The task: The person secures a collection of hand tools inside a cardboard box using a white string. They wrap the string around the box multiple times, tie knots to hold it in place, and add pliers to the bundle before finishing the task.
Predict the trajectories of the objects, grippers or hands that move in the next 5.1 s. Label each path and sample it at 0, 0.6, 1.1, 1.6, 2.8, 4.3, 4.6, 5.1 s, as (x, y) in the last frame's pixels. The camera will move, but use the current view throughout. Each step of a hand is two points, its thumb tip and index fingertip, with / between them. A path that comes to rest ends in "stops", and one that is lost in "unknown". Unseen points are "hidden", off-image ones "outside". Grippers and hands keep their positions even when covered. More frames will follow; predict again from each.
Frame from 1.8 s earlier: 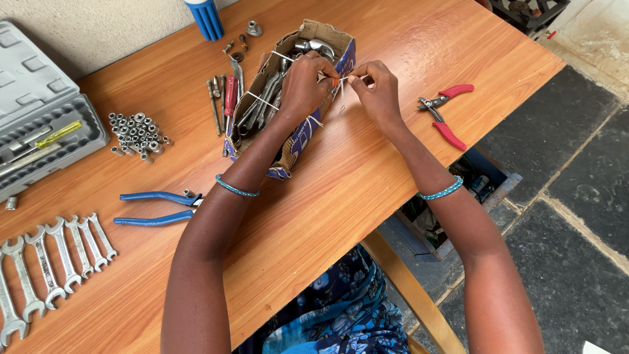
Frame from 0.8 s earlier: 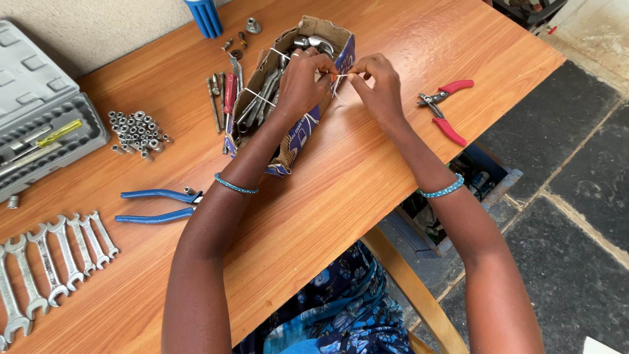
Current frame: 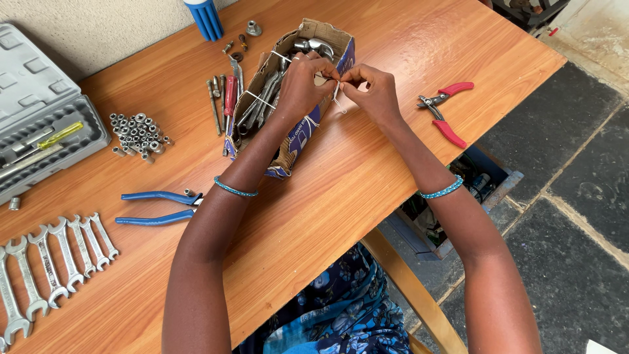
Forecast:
right hand: (342, 85)/(344, 81) (354, 76)/(355, 73) (344, 87)/(346, 83) (344, 86)/(346, 83) (346, 87)/(346, 81) (348, 81)/(347, 79) (344, 83)/(345, 80) (346, 76)/(348, 71)

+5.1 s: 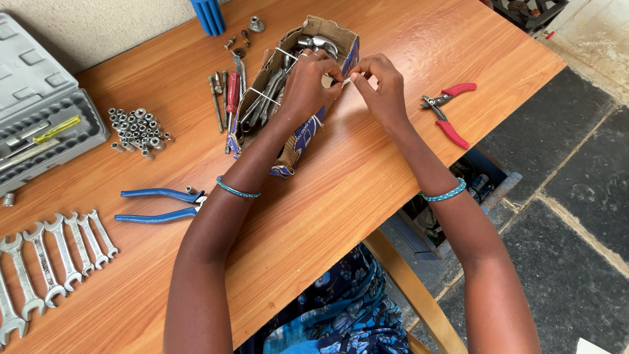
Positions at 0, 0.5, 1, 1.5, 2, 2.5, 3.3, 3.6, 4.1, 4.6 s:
white string: (347, 81) (349, 80) (356, 76) (345, 85) (350, 77) (356, 71) (352, 77) (345, 83) (352, 78) (347, 80)
left hand: (336, 85)/(336, 80) (335, 84)/(336, 80) (337, 84)/(337, 80) (336, 81)/(336, 76) (338, 77)/(337, 72) (348, 85)/(350, 83) (341, 62)/(348, 69) (338, 60)/(338, 56) (343, 76)/(347, 74) (342, 60)/(344, 62)
right hand: (352, 75)/(354, 70) (362, 65)/(360, 64) (380, 54)/(372, 66) (363, 78)/(359, 75) (357, 77)/(352, 75) (363, 62)/(366, 63) (350, 84)/(350, 84) (359, 90)/(355, 91) (361, 68)/(357, 73) (372, 64)/(376, 61)

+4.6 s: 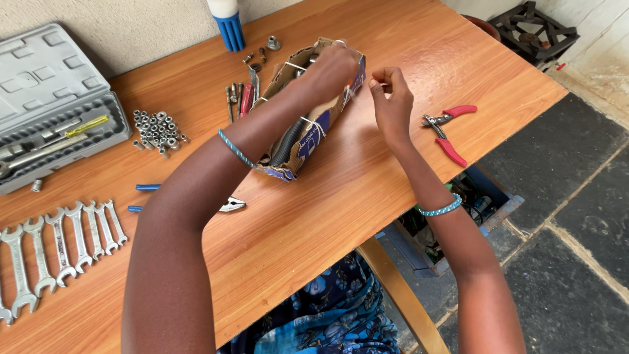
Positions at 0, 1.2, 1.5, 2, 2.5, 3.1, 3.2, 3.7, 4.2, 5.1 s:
left hand: (346, 74)/(347, 76) (333, 70)/(339, 74) (326, 67)/(333, 72) (318, 63)/(318, 69) (346, 80)/(344, 78) (336, 72)/(336, 72) (337, 73)/(335, 71) (337, 71)/(338, 70) (343, 79)/(345, 74) (335, 78)/(336, 76)
right hand: (372, 79)/(376, 76) (369, 99)/(364, 108) (372, 104)/(369, 111) (372, 114)/(372, 117) (379, 70)/(387, 72) (362, 84)/(367, 77) (348, 93)/(354, 88) (348, 84)/(351, 85) (351, 80)/(355, 78) (359, 80)/(359, 81)

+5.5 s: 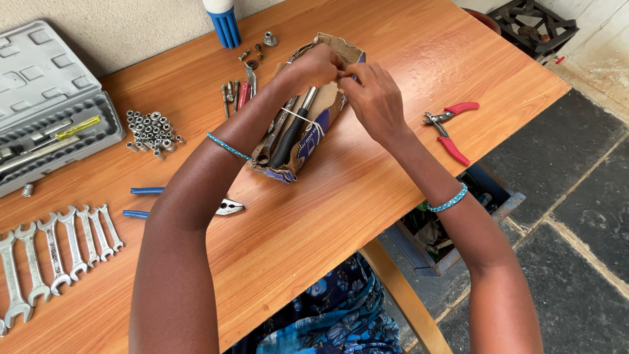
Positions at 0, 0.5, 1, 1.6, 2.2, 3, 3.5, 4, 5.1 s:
white string: (342, 87) (351, 79) (345, 86) (348, 88) (350, 95) (345, 95) (341, 101) (349, 95) (343, 76)
left hand: (347, 77)/(347, 75) (348, 79)/(344, 77) (343, 72)/(344, 70) (333, 71)/(336, 69) (349, 73)/(344, 79) (350, 77)/(344, 84) (355, 82)/(355, 81) (329, 73)/(332, 76) (329, 47)/(329, 46)
right hand: (342, 88)/(343, 85) (356, 75)/(356, 76) (356, 85)/(355, 85) (374, 87)/(374, 86) (382, 104)/(381, 105) (369, 114)/(362, 105) (346, 100)/(350, 96) (355, 113)/(356, 114) (388, 97)/(387, 101)

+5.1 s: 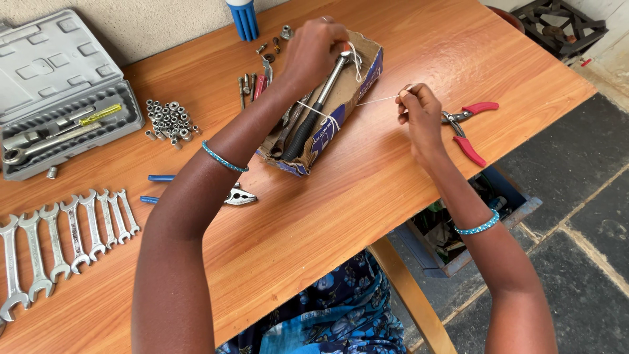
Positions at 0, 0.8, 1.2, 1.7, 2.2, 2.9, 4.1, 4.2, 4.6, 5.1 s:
white string: (358, 71) (392, 56) (381, 78) (368, 81) (369, 71) (382, 64) (366, 78) (368, 79) (373, 89) (361, 87)
left hand: (344, 40)/(345, 39) (369, 95)/(360, 89) (378, 76)/(372, 78) (359, 70)/(359, 64) (361, 71)/(362, 69) (360, 73)/(354, 70) (356, 73)/(358, 68) (355, 73)/(354, 68) (369, 73)/(367, 70) (351, 59)/(349, 65)
right hand: (403, 93)/(401, 97) (390, 65)/(391, 67) (382, 81)/(380, 77) (385, 78)/(390, 79) (386, 63)/(385, 67) (390, 59)/(382, 64) (381, 71)/(373, 83) (382, 80)/(378, 87) (380, 92)/(380, 95) (377, 99)/(381, 100)

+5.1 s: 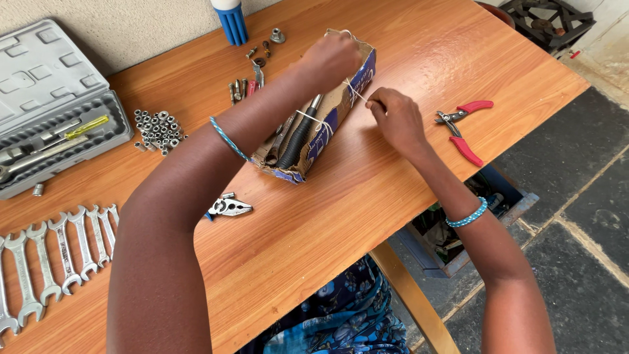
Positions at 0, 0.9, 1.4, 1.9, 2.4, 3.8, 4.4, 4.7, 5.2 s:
white string: (354, 91) (352, 84) (352, 83) (352, 87) (355, 83) (355, 83) (360, 77) (358, 80) (349, 87)
left hand: (342, 63)/(341, 69) (363, 61)/(366, 60) (356, 59)/(356, 59) (368, 45)/(378, 53) (348, 79)/(357, 67) (347, 78)/(350, 80) (354, 91)/(353, 80) (347, 83)/(345, 80) (344, 78)/(342, 74)
right hand: (370, 103)/(374, 104) (386, 67)/(395, 62) (351, 83)/(363, 81) (358, 81)/(353, 79) (356, 80)/(353, 79) (360, 77)/(360, 81) (357, 80)/(357, 79) (357, 86)/(371, 72) (357, 90)/(357, 79)

